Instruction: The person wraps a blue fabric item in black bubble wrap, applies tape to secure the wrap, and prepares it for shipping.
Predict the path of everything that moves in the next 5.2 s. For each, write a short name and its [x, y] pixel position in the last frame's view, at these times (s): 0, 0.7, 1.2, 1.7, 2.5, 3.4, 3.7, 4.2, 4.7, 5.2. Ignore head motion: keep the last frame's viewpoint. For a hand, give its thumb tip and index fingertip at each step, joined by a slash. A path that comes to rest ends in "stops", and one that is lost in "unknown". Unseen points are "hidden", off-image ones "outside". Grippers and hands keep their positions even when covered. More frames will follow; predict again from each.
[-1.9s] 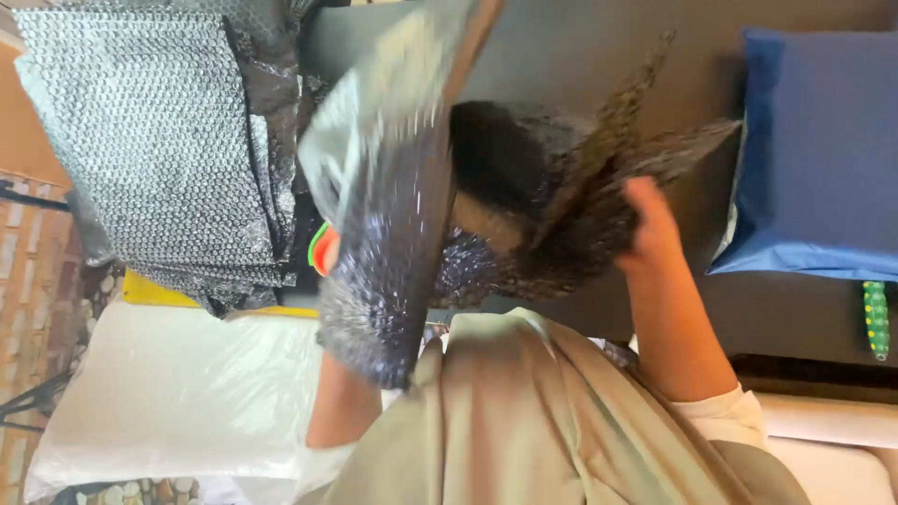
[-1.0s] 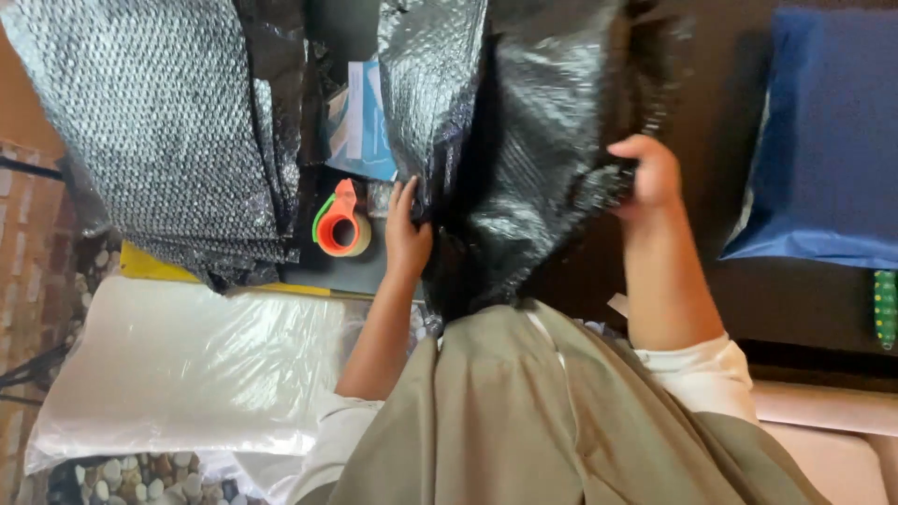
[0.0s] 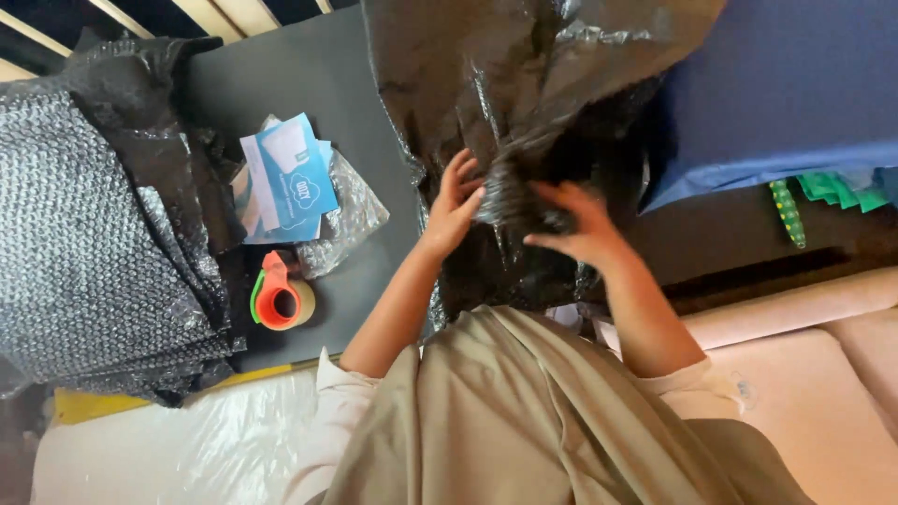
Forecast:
black bubble wrap sheet: [526, 133] [497, 154] [380, 219] [338, 221] [340, 198] [408, 179] [438, 181] [469, 174] [452, 175] [443, 178]
blue fabric bag: [793, 91] [793, 91] [793, 91] [793, 91] [793, 91] outside outside [724, 84] [679, 101] [658, 110]
crumpled scrap of tape: hidden hidden hidden [133, 233] [177, 231] [177, 231] [177, 231] [177, 231] [177, 231] [191, 159]
left hand: [481, 191]/[462, 151] [435, 174]/[436, 176] [75, 159]/[87, 165] unknown
right hand: [530, 239]/[546, 191] [577, 169]/[555, 177] [690, 215]/[667, 201] [621, 243]/[695, 214] [619, 109]/[643, 115] outside [817, 22]/[815, 62] [713, 110]/[709, 116] [701, 114]/[698, 117] [682, 116]/[686, 119]

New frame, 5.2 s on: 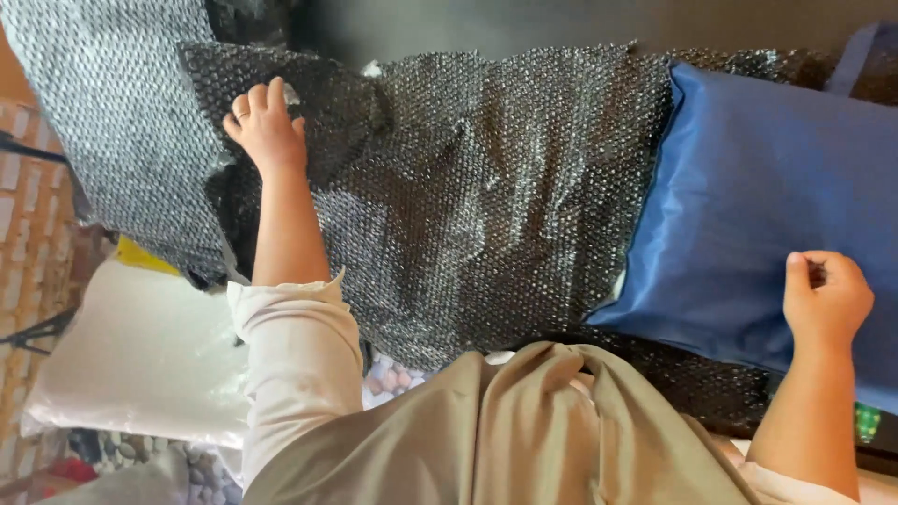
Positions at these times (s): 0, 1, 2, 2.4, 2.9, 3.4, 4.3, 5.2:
black bubble wrap sheet: [512, 203] [482, 189] [461, 186] [526, 203] [526, 203] [526, 203] [709, 226] [573, 358]
blue fabric bag: [779, 224] [837, 286] [837, 286] [837, 286] [853, 267] [757, 211] [501, 220] [626, 209]
crumpled scrap of tape: [290, 95] [300, 118] hidden hidden hidden hidden hidden hidden
left hand: [298, 122]/[276, 84] [226, 91]/[227, 88] [508, 250]/[509, 227] [582, 275]/[586, 254] [699, 253]/[663, 228] [517, 262]/[513, 234] [365, 261]/[336, 242] [473, 227]/[449, 211]
right hand: [798, 255]/[801, 259] [296, 118]/[306, 106] [750, 410]/[732, 399] [776, 422]/[794, 445] outside outside [804, 307]/[842, 317] [838, 303]/[846, 291]

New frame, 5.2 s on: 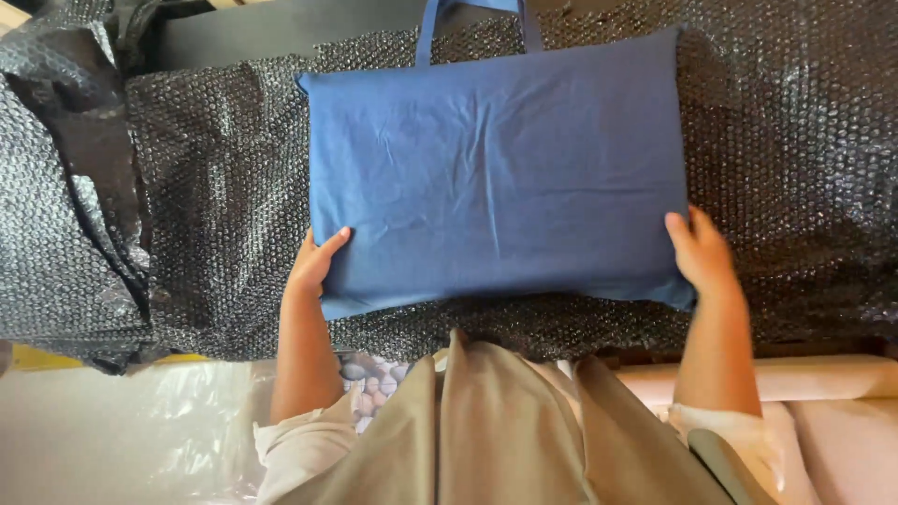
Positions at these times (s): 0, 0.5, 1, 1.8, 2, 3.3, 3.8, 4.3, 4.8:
black bubble wrap sheet: [505, 320] [505, 320] [505, 320] [505, 320] [505, 320] [286, 262] [331, 207] [390, 209] [381, 208]
blue fabric bag: [495, 175] [461, 197] [483, 191] [518, 190] stops
left hand: [347, 230]/[329, 220] [293, 267]/[279, 257] [297, 256]/[285, 241] [160, 304]/[106, 310] [194, 318]/[153, 322] [202, 368]/[201, 361] [291, 384]/[288, 379] [321, 382]/[317, 368] [315, 276]/[311, 208]
right hand: [683, 212]/[692, 199] [627, 243]/[632, 229] [636, 229]/[642, 230] [326, 310]/[299, 271] [325, 320]/[273, 292] [313, 315]/[273, 292] [205, 252]/[227, 173] [322, 162]/[341, 162] [312, 242]/[314, 202]

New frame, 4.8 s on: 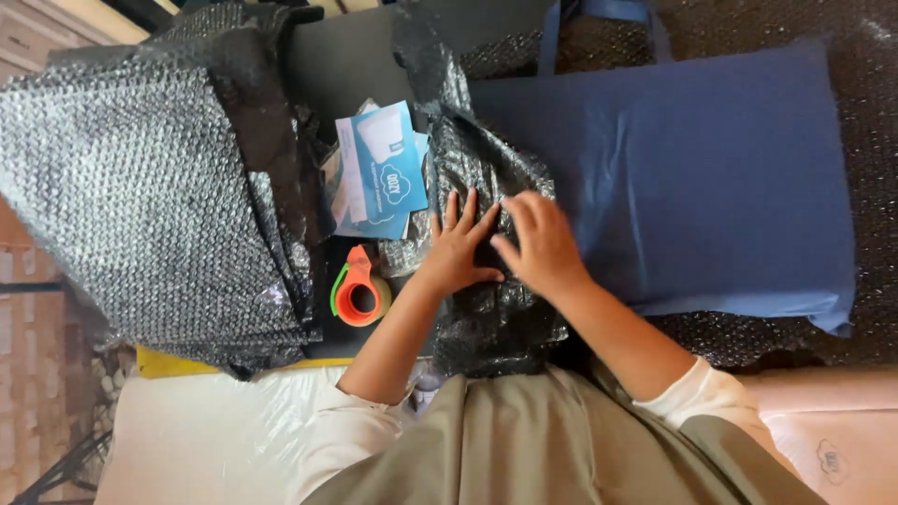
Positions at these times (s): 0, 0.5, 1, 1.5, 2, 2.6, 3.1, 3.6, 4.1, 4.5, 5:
black bubble wrap sheet: [491, 210] [489, 187] [499, 143] [502, 118] [536, 110] [559, 202] [602, 193] [638, 153] [674, 117] [889, 217] [891, 173]
blue fabric bag: [666, 189] [666, 189] [666, 189] [666, 189] [666, 189] [671, 206] [649, 197] [660, 171] [689, 148] stops
left hand: [491, 274]/[494, 204] [421, 88]/[419, 104] [424, 18]/[405, 18] outside [442, 91]/[416, 63] [513, 294]/[452, 240] [530, 298]/[466, 243] [598, 287]/[593, 240] [616, 290]/[590, 232] [626, 279]/[598, 219] [595, 259]/[572, 216]
right hand: [497, 239]/[508, 196] [483, 295]/[510, 223] [487, 289]/[515, 219] [489, 284]/[517, 214] [505, 281]/[524, 214] [861, 231]/[865, 223] [836, 219]/[825, 204] [839, 214]/[816, 207] outside outside [741, 315]/[707, 294]

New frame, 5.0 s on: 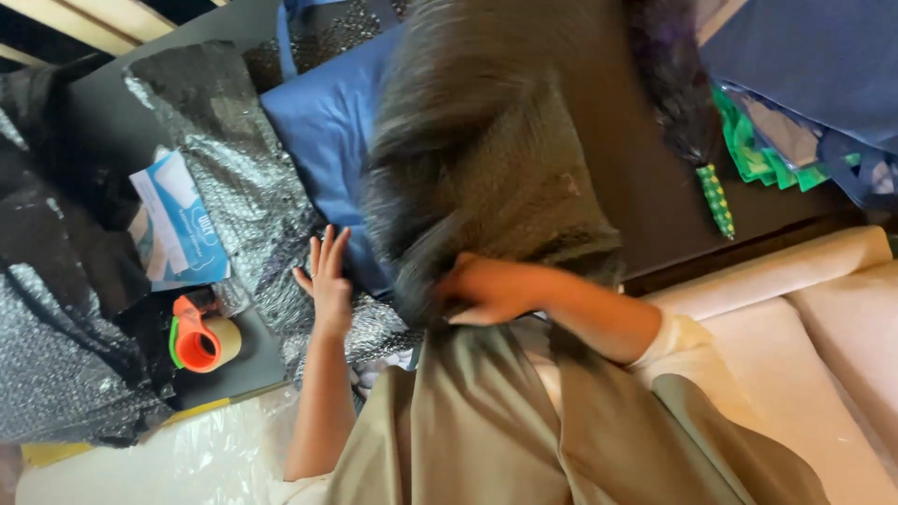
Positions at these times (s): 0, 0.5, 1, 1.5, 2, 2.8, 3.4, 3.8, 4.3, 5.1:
black bubble wrap sheet: [470, 168] [392, 175] [391, 180] [382, 196] [383, 179] [418, 146] [424, 173] [423, 171] [413, 164] [408, 169]
blue fabric bag: [330, 147] [330, 147] [330, 147] [298, 101] [264, 51] hidden hidden hidden hidden hidden
left hand: [368, 269]/[342, 231] [343, 254]/[321, 249] [330, 265]/[320, 259] [326, 286]/[301, 264] [327, 286]/[240, 261] [362, 288]/[325, 234] [349, 290]/[319, 205] [355, 295]/[333, 216] [320, 236]/[298, 204] [306, 258]/[272, 225]
right hand: [441, 310]/[425, 292] [434, 350]/[405, 323] [423, 328]/[420, 312] [422, 303]/[410, 272] [538, 167]/[576, 147] [389, 227]/[372, 187] [379, 220]/[363, 201] [378, 240]/[362, 214] [352, 262]/[336, 215] [350, 257]/[339, 212]

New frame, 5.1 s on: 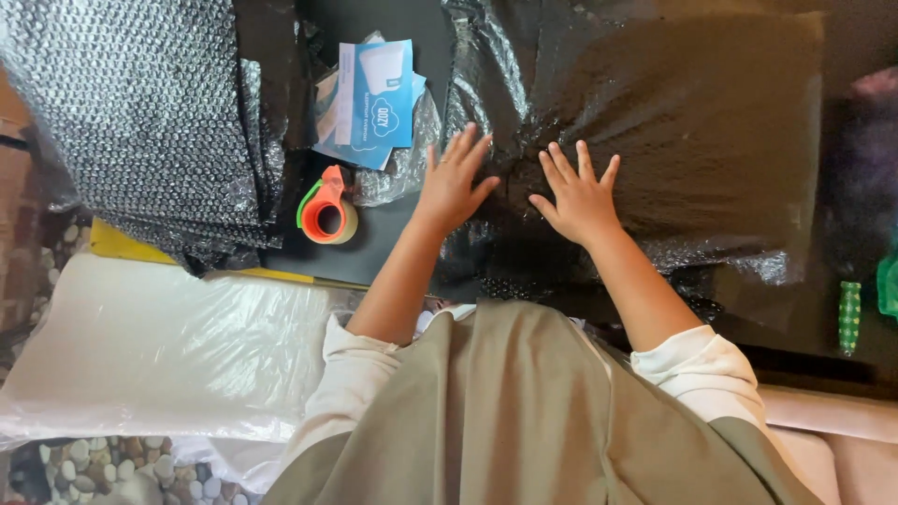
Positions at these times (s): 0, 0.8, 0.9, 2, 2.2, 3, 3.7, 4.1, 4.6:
orange tape dispenser: [327, 212] [326, 208] [327, 213] [550, 280] [542, 283] [506, 267] [485, 297] [434, 312] [341, 239]
strip of clear tape: hidden hidden hidden hidden hidden [581, 240] [546, 229] [478, 242] [519, 228]
left hand: [493, 181]/[486, 137] [347, 229]/[302, 190] [349, 231]/[305, 195] [555, 317]/[524, 240] [548, 314]/[520, 259] [507, 314]/[489, 294] [452, 337]/[451, 326] [408, 378]/[413, 346] [368, 261]/[344, 263]
right hand: [533, 199]/[543, 156] [553, 197]/[556, 179] [556, 204]/[559, 188] [573, 236]/[583, 242] [567, 237]/[577, 244] [613, 208]/[631, 217] [559, 183]/[577, 189] [485, 245]/[499, 253] [553, 205]/[558, 199]

